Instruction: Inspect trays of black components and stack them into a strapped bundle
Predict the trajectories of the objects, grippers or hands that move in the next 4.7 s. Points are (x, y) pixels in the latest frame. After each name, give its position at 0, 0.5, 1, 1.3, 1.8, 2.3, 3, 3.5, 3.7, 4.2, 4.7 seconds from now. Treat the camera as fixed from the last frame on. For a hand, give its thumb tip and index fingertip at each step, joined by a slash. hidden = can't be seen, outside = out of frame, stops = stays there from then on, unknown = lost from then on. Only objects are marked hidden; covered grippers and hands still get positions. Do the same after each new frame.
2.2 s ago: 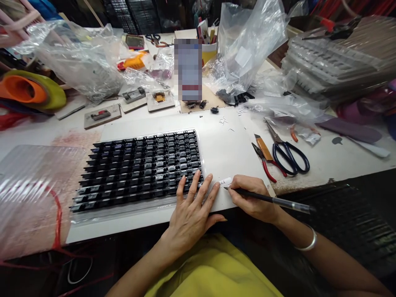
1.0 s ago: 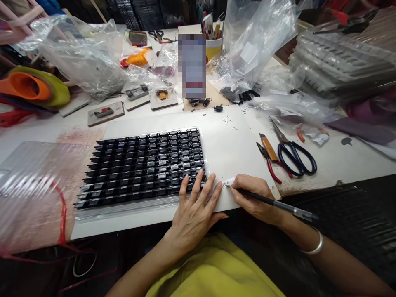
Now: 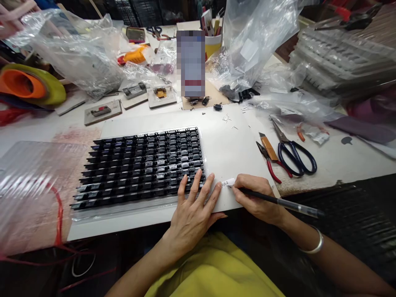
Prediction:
black pen: (275, 200) (274, 200) (278, 197) (283, 193) (277, 196) (276, 199) (277, 198) (288, 177) (282, 188) (279, 192) (281, 191)
right hand: (235, 188)/(239, 198) (235, 187)/(239, 198) (237, 186)/(242, 196) (241, 185)/(246, 193) (237, 185)/(242, 195) (237, 185)/(241, 195) (236, 185)/(242, 195) (243, 179)/(248, 186) (240, 182)/(245, 191) (239, 183)/(246, 193) (240, 183)/(248, 193)

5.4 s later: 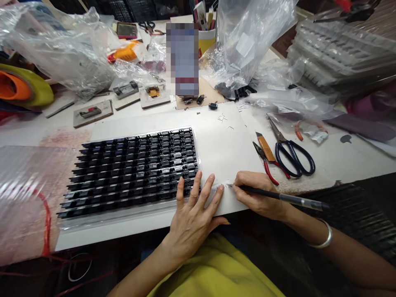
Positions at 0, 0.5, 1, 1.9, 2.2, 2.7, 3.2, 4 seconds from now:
black pen: (278, 196) (279, 197) (279, 199) (277, 195) (294, 185) (335, 183) (270, 185) (271, 192)
left hand: (229, 220)/(225, 188) (228, 219)/(224, 187) (228, 219)/(224, 187) (228, 219)/(224, 188) (228, 219)/(224, 188) (188, 212)/(195, 203) (230, 213)/(224, 192) (230, 212)/(223, 192)
right hand: (235, 185)/(242, 196) (236, 186)/(243, 197) (235, 187)/(242, 198) (235, 186)/(240, 195) (245, 172)/(247, 176) (271, 163)/(272, 155) (232, 185)/(235, 190) (231, 185)/(236, 194)

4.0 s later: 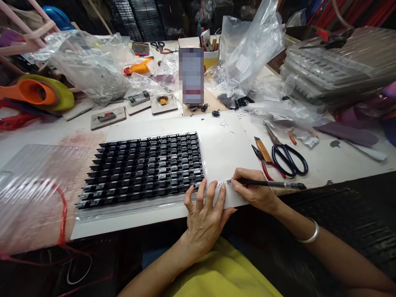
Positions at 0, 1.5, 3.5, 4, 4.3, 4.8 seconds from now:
black pen: (267, 183) (255, 134) stops
small white paper label: (223, 184) (222, 186) (182, 179) stops
clear ribbed plastic tray: (37, 194) (37, 194) hidden outside hidden (88, 103)
left hand: (232, 206)/(226, 187) (120, 203)/(118, 192) unknown
right hand: (233, 180)/(237, 188) (229, 180)/(229, 183) (196, 187)/(189, 171) unknown

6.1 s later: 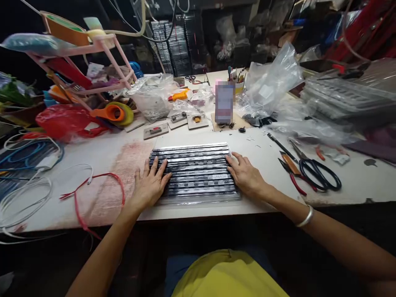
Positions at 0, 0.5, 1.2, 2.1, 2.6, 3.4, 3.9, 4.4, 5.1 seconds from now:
tray of black components: (194, 173) (193, 175) (210, 180) (207, 182) stops
clear ribbed plastic tray: (194, 172) (193, 173) (210, 181) hidden hidden hidden hidden hidden hidden
left hand: (168, 174)/(165, 160) (157, 175)/(154, 167) (119, 187)/(132, 183) (187, 177)/(190, 165) (204, 182)/(201, 162) (204, 179)/(204, 162) (177, 181)/(180, 167) (207, 178)/(210, 177) (165, 179)/(165, 166)
right hand: (229, 166)/(226, 156) (235, 174)/(227, 163) (282, 176)/(268, 169) (239, 171)/(224, 168) (216, 179)/(214, 178) (221, 176)/(219, 178) (234, 169)/(227, 159) (228, 174)/(227, 175) (245, 159)/(243, 152)

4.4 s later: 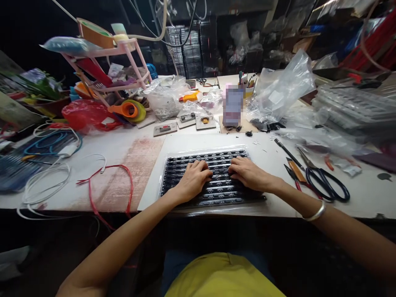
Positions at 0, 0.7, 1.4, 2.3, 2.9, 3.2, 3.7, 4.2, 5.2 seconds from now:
clear ribbed plastic tray: (212, 177) (211, 178) (212, 179) (236, 86) (218, 110) (196, 143) (211, 178) stops
left hand: (210, 177)/(214, 176) (171, 174)/(172, 163) (169, 178)/(169, 168) (213, 145)/(213, 144) (157, 161)/(155, 150) (144, 174)/(147, 163) (164, 195)/(160, 185) (196, 172)/(189, 157) (210, 189)/(205, 168)
right hand: (231, 175)/(231, 176) (249, 162)/(248, 155) (252, 155)/(252, 147) (238, 159)/(232, 144) (272, 143)/(270, 143) (268, 162)/(260, 149) (265, 183)/(261, 177) (224, 182)/(222, 159) (218, 175)/(217, 157)

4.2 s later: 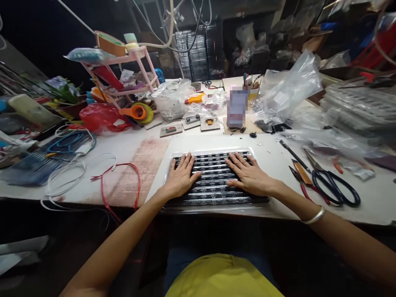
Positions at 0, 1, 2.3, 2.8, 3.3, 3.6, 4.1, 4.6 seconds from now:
small white paper label: hidden hidden (256, 190) hidden hidden hidden outside outside
tray of black components: (214, 179) (214, 179) (214, 167) (212, 182) (212, 181) (210, 180) (250, 228) outside
clear ribbed plastic tray: hidden hidden (214, 170) (212, 180) (212, 179) (210, 179) (251, 227) outside
clear ribbed plastic tray: (214, 177) (212, 176) (215, 158) (212, 184) (212, 183) (209, 183) (248, 229) outside
left hand: (199, 171)/(193, 156) (212, 187)/(207, 167) (147, 173)/(154, 167) (174, 165)/(171, 165) (212, 169)/(209, 155) (179, 167)/(177, 158) (224, 174)/(230, 165) outside/(304, 259)
right hand: (226, 181)/(225, 158) (220, 174)/(220, 156) (282, 173)/(277, 169) (247, 166)/(253, 167) (222, 168)/(218, 155) (244, 172)/(243, 160) (331, 287)/(332, 264) outside

